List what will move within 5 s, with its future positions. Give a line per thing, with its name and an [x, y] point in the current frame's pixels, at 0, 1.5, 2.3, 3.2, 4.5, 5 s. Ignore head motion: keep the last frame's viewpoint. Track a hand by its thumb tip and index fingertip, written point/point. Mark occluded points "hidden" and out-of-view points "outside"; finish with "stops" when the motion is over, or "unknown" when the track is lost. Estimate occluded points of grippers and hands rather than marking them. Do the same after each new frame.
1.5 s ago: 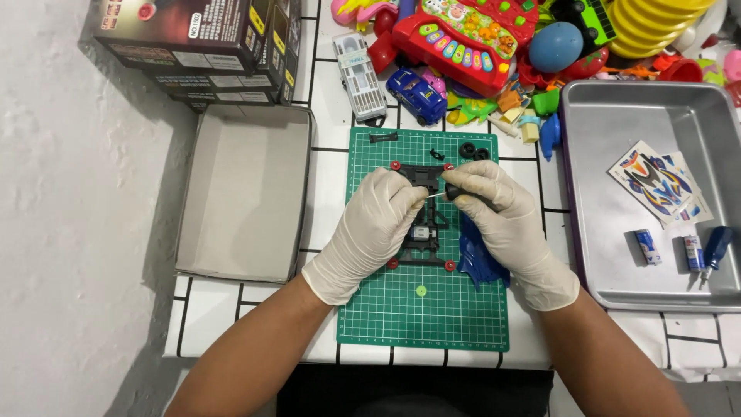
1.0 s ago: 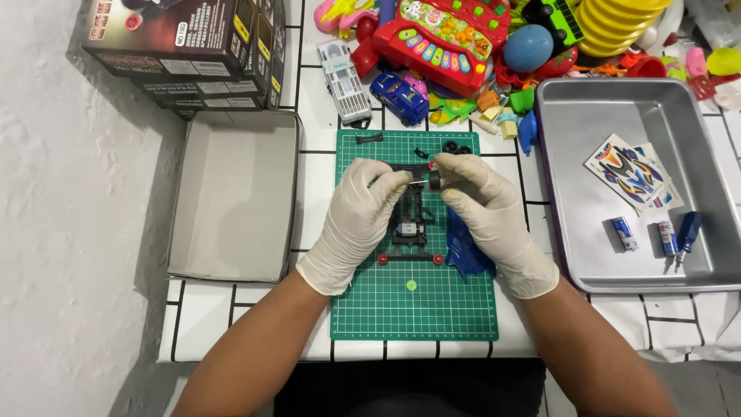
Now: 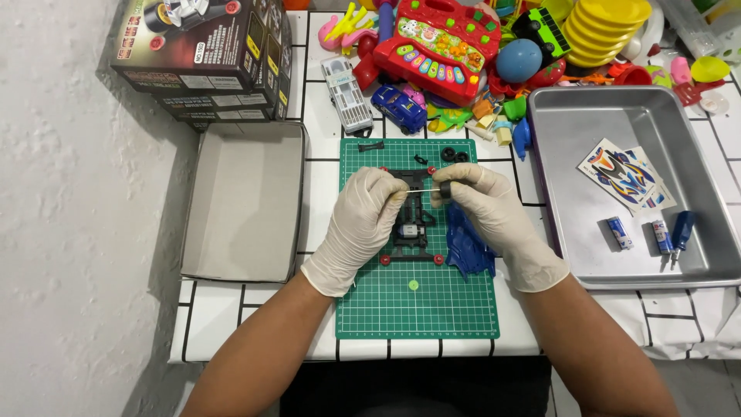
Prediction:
small black toy wheel: [446, 189] [469, 168] [470, 180] [445, 185] [437, 187] [436, 183]
thin metal axle: [424, 191] [451, 174] [450, 184] hidden hidden hidden
left hand: [403, 188]/[404, 195] [409, 214]/[403, 147] [399, 210]/[402, 150] [400, 210]/[383, 144] [401, 210]/[384, 140] [400, 202]/[364, 139]
right hand: [446, 188]/[436, 177] [461, 177]/[457, 152] [463, 190]/[455, 174] [445, 193]/[439, 175] [438, 196]/[435, 178] [435, 191]/[437, 171]

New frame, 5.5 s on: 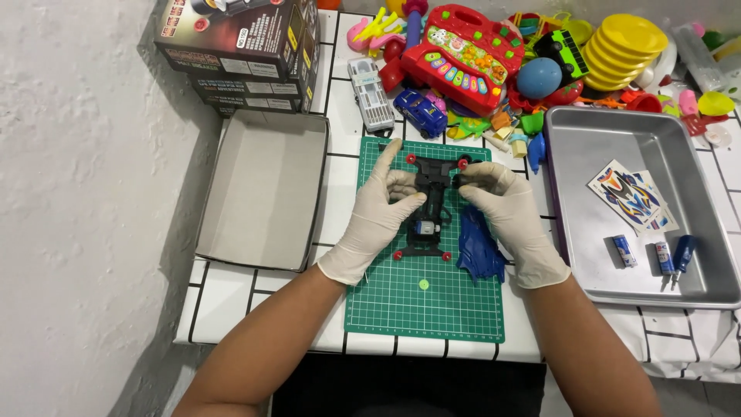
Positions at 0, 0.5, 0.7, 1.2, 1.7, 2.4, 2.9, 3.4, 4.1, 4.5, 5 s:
black toy car chassis with red rollers: [430, 206] [431, 206] [431, 206] [431, 205] [431, 204] [431, 206] [447, 207] [579, 155] [497, 186] [466, 195] [454, 197]
small black toy wheel: [457, 182] [459, 181] [460, 181] [460, 180] [460, 179] [458, 181] [474, 175] [625, 144] [531, 155] [495, 166] [483, 168]
small black toy wheel: hidden hidden hidden hidden hidden hidden hidden [489, 182] [424, 162] [423, 169] [425, 168]
left hand: [425, 198]/[395, 141] [427, 199]/[399, 142] [427, 197]/[401, 142] [425, 197]/[402, 144] [427, 189]/[424, 171] [426, 189]/[422, 176] [443, 188]/[437, 174] [480, 191]/[493, 171] [432, 171]/[424, 155] [416, 168]/[422, 156] [424, 172]/[421, 169]
right hand: [453, 191]/[463, 169] [457, 189]/[465, 170] [458, 187]/[465, 170] [458, 188]/[464, 169] [458, 187]/[464, 169] [452, 190]/[460, 173] [453, 186]/[469, 175] [608, 143]/[623, 148] [515, 159]/[533, 157] [476, 168]/[495, 165] [464, 174]/[483, 173]

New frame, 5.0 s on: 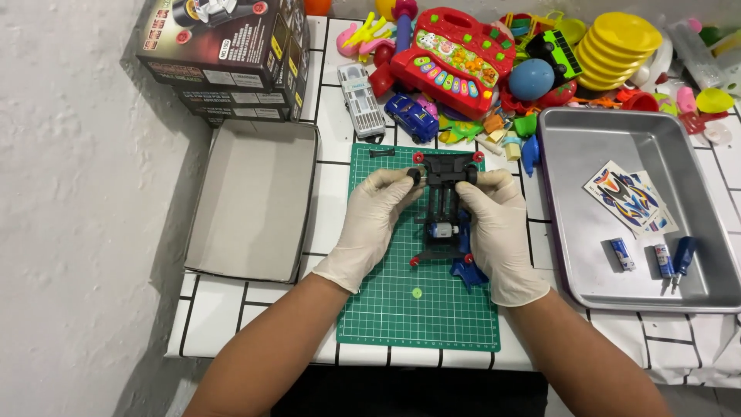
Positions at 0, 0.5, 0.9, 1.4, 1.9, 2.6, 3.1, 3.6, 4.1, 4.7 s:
left hand: [412, 180]/[409, 177] [415, 182]/[409, 179] [419, 186]/[410, 181] [419, 186]/[410, 182] [422, 188]/[412, 186] [433, 194]/[406, 168] [437, 197]/[437, 187] stops
right hand: [452, 182]/[472, 180] [448, 179]/[469, 177] [448, 182]/[467, 180] [448, 184]/[467, 181] [447, 184]/[464, 181] [455, 182]/[473, 175] [458, 182]/[495, 167] [456, 182]/[493, 165] [456, 183]/[489, 167] [455, 183]/[475, 172]

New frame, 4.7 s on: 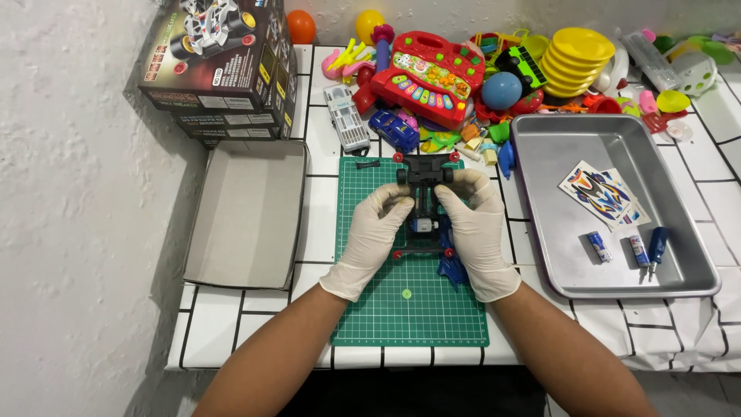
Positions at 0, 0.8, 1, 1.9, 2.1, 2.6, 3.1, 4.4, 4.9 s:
left hand: [416, 199]/[414, 189] [407, 192]/[405, 175] [407, 192]/[408, 176] [409, 195]/[407, 177] [409, 196]/[406, 178] [411, 197]/[408, 180] [419, 196]/[407, 166] [410, 199]/[416, 198] [408, 197]/[413, 200]
right hand: [433, 187]/[451, 176] [430, 189]/[449, 181] [430, 190]/[447, 183] [430, 195]/[448, 188] [431, 195]/[449, 189] [430, 197]/[448, 192] [437, 188]/[455, 181] [455, 190]/[465, 174] [464, 182]/[466, 177]

